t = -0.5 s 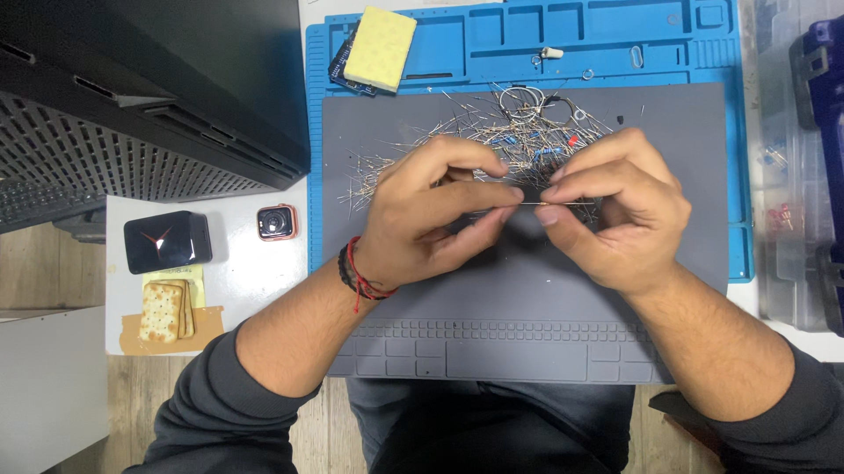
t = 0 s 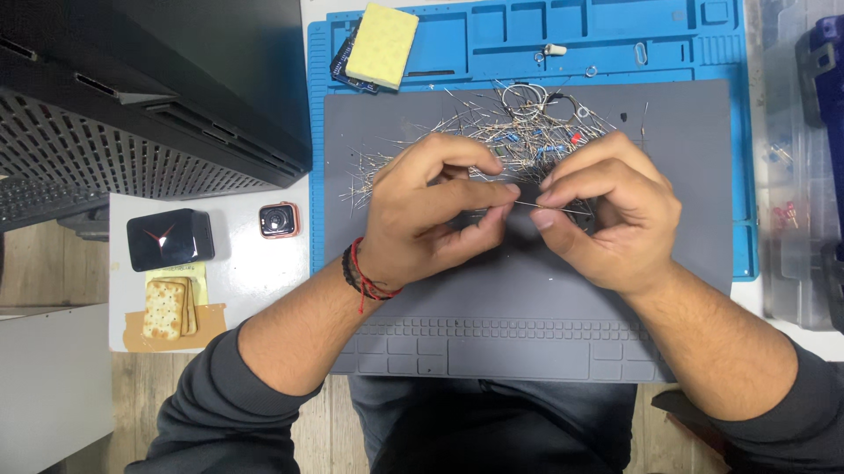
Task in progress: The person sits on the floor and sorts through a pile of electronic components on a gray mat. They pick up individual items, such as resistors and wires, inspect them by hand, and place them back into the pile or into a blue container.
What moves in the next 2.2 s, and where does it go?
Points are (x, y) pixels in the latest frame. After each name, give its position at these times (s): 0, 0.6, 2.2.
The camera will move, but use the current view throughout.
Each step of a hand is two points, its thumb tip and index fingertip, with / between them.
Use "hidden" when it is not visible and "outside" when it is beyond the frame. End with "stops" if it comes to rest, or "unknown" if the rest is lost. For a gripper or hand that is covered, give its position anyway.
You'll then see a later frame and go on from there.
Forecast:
small resistor with thin wire leads: (545, 207) (568, 202) hidden
left hand: (508, 199)/(511, 196) (506, 198)/(506, 197) (453, 158)/(493, 147)
right hand: (536, 206)/(547, 200) (561, 204)/(579, 200) outside

